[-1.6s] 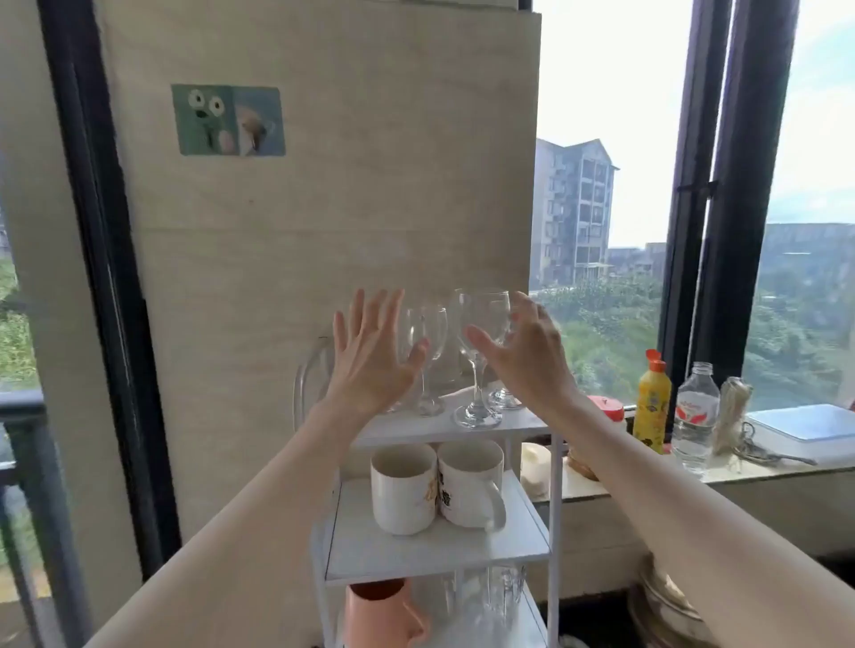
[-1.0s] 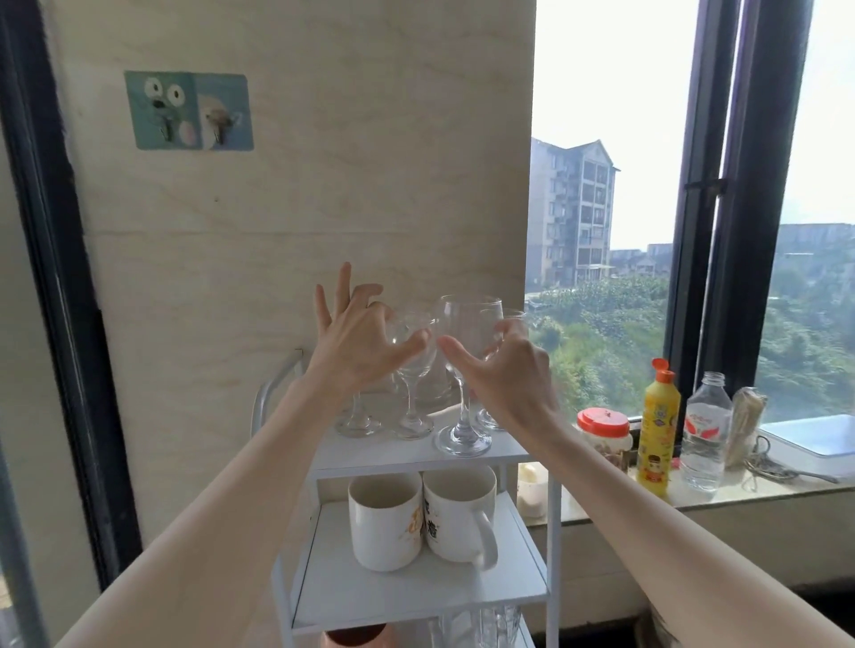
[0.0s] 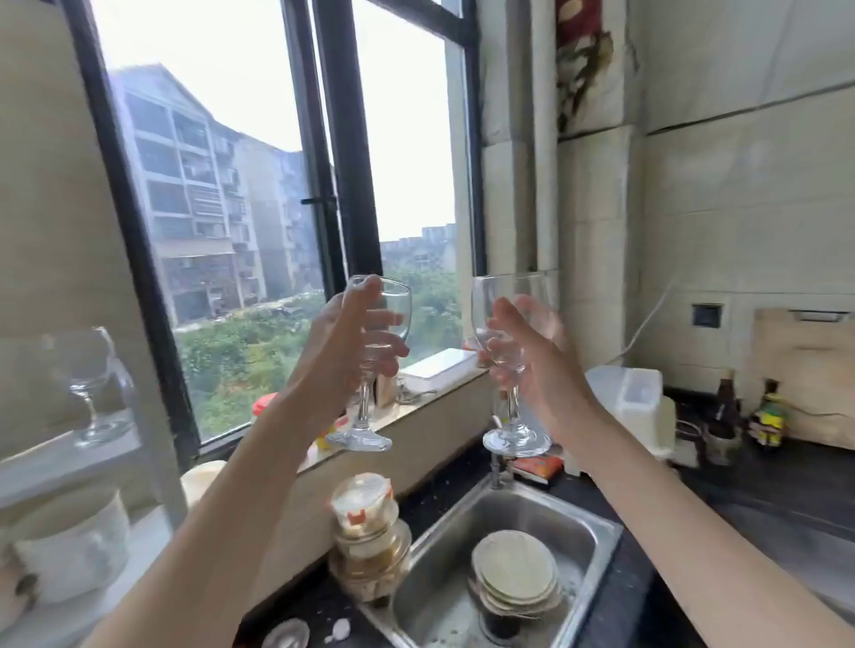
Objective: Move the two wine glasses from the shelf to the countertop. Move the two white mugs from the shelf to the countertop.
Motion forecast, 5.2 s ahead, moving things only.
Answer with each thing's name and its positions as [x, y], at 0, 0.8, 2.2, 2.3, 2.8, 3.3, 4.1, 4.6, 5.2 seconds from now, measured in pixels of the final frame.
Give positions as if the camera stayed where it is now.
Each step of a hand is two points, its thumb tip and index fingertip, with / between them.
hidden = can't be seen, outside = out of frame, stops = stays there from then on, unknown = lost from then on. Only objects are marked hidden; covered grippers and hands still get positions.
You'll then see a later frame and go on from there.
small clear wine glass: [373, 350] outside outside outside outside stops
large clear wine glass: [514, 355] outside outside outside outside outside outside stops
left hand: [383, 277]/[396, 294] outside outside outside outside outside outside outside outside
right hand: [485, 299]/[500, 294] outside outside outside outside outside outside outside outside

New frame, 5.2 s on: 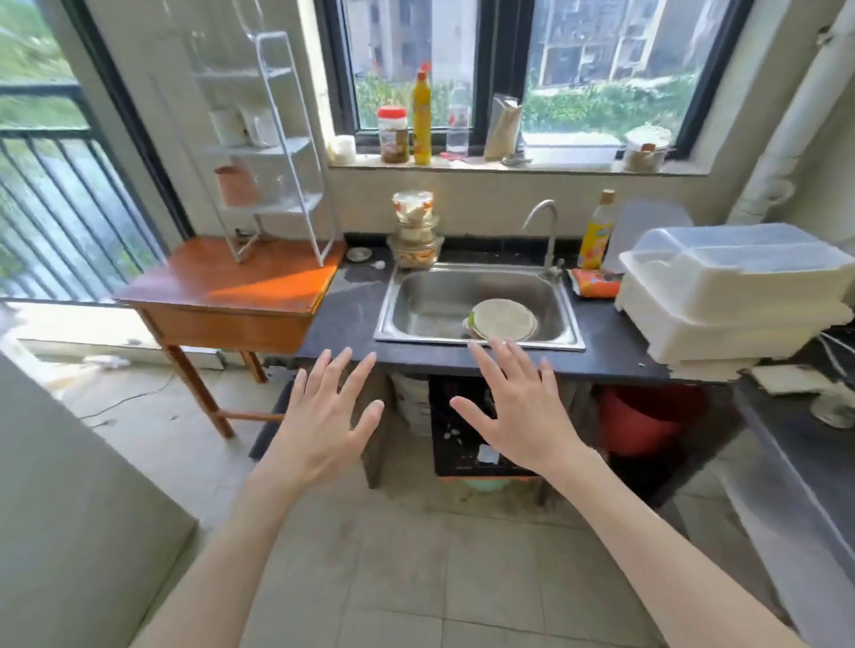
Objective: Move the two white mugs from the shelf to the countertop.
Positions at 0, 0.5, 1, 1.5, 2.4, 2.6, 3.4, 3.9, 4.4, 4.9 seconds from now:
white mug with orange print: [228, 126] [228, 126] [228, 126] [228, 126] [226, 123] [221, 126] [249, 169] [468, 221] outside outside
white mug with purple print: [262, 126] [262, 126] [262, 126] [262, 126] [255, 119] [253, 120] [305, 174] [532, 272] outside outside
left hand: [378, 396]/[368, 348] [227, 292]/[219, 257] [210, 170]/[201, 145] [208, 149]/[198, 129] [239, 125]/[217, 111] [234, 130]/[211, 112] [265, 183]/[246, 150] [471, 236]/[484, 193] outside outside
right hand: [452, 395]/[470, 337] [292, 271]/[302, 226] [255, 162]/[261, 128] [232, 140]/[248, 118] [251, 117]/[248, 129] [253, 118]/[251, 129] [307, 175]/[296, 189] [537, 279]/[506, 301] outside outside

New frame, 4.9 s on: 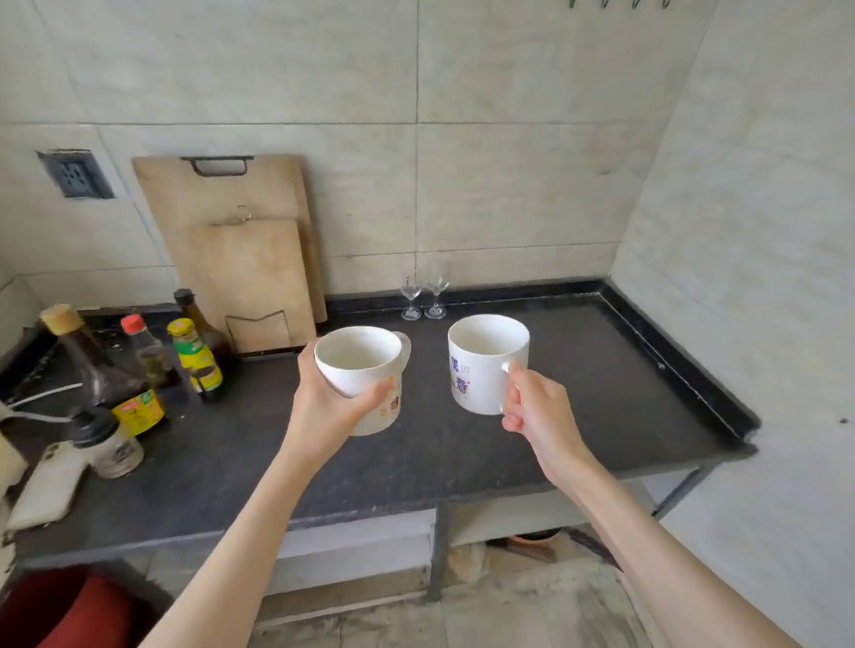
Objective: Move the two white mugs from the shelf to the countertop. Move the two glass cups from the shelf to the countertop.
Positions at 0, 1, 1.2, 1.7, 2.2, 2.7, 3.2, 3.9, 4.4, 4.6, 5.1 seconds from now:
white mug with orange print: [362, 377] [467, 304] stops
white mug with purple print: [488, 362] [515, 295] stops
left hand: [392, 384]/[337, 333] [485, 305]/[458, 288] [484, 310]/[460, 291] [485, 305]/[462, 286] [475, 308]/[457, 286] [480, 296]/[459, 280] [485, 327]/[442, 293] unknown
right hand: [508, 369]/[528, 398] [521, 306]/[519, 310] [516, 307]/[515, 313] [512, 306]/[510, 310] [513, 305]/[504, 311] [512, 290]/[513, 287] [521, 314]/[508, 271] unknown

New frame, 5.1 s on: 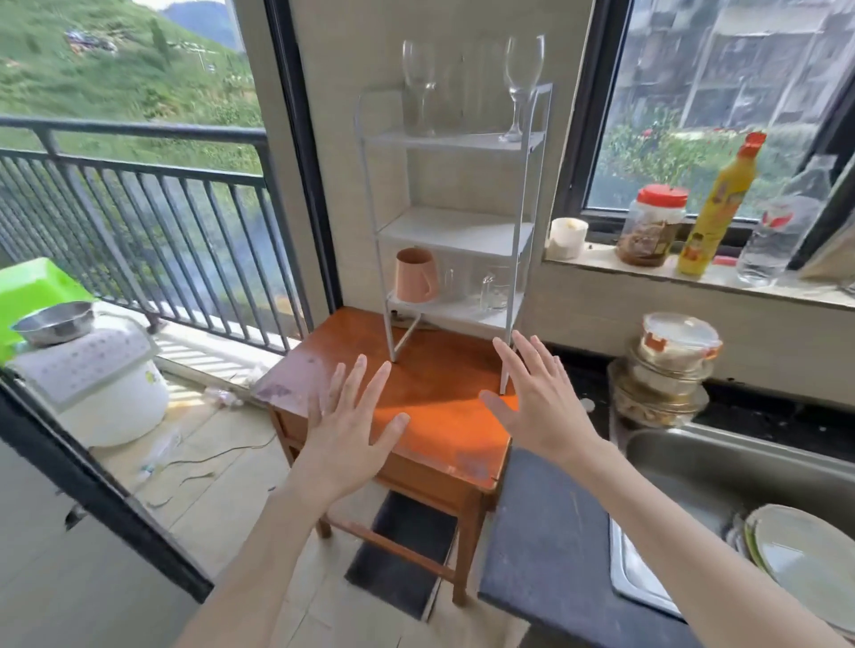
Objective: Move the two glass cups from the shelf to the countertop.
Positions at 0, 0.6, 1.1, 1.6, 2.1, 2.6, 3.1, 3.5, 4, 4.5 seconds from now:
ribbed glass cup: [456, 279] [456, 279] [448, 278] [448, 279] [453, 340] outside hidden hidden hidden hidden
grid-patterned glass cup: [496, 290] [496, 290] [493, 288] [484, 288] [509, 384] outside hidden hidden hidden hidden
left hand: [403, 407]/[385, 355] [434, 291]/[429, 272] [452, 271]/[457, 271] [445, 274]/[448, 289] [444, 338]/[435, 355] outside unknown
right hand: [482, 387]/[496, 332] [468, 306]/[492, 290] [485, 280]/[480, 287] [486, 287]/[473, 299] [514, 395]/[500, 408] outside unknown

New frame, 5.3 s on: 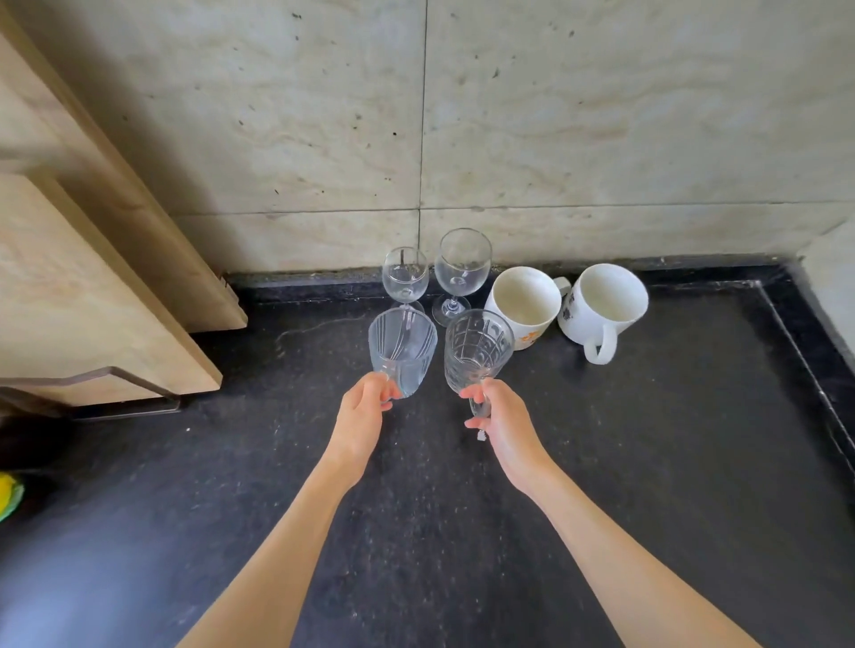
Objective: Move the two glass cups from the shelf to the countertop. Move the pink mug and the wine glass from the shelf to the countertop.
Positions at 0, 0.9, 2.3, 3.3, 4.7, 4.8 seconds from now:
grid-patterned glass cup: [477, 351] [465, 338] stops
left hand: [381, 382]/[398, 399] [380, 383]/[376, 372] unknown
right hand: [482, 396]/[460, 404] [485, 385]/[482, 377] unknown

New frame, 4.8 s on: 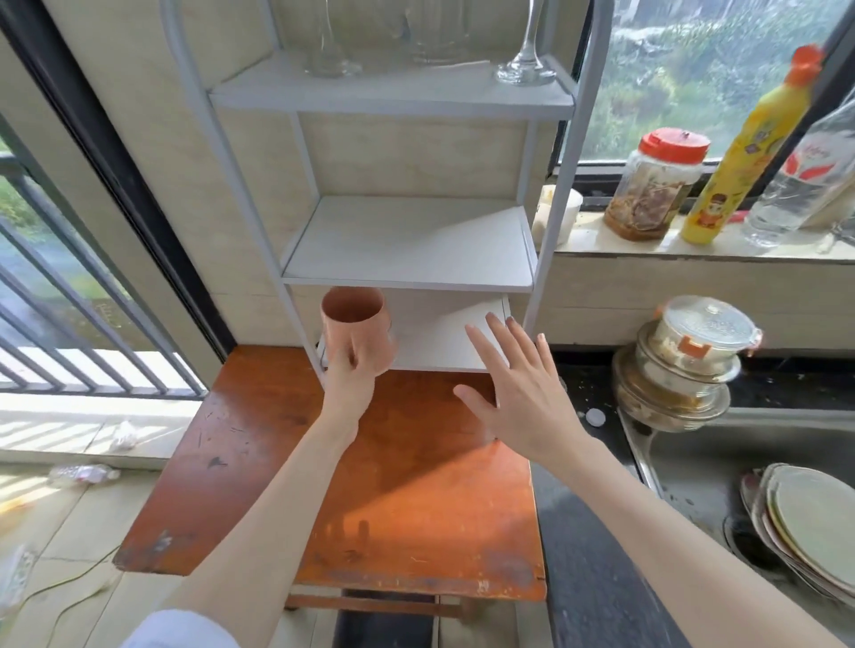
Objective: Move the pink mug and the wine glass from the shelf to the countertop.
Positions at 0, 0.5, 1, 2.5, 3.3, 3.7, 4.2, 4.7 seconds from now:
pink mug: [357, 329] [340, 341] [327, 131] outside hidden hidden hidden hidden
left hand: [373, 330]/[364, 323] [287, 317]/[307, 345] [229, 89]/[219, 133] outside unknown
right hand: [457, 380]/[468, 325] [482, 183]/[496, 137] outside unknown

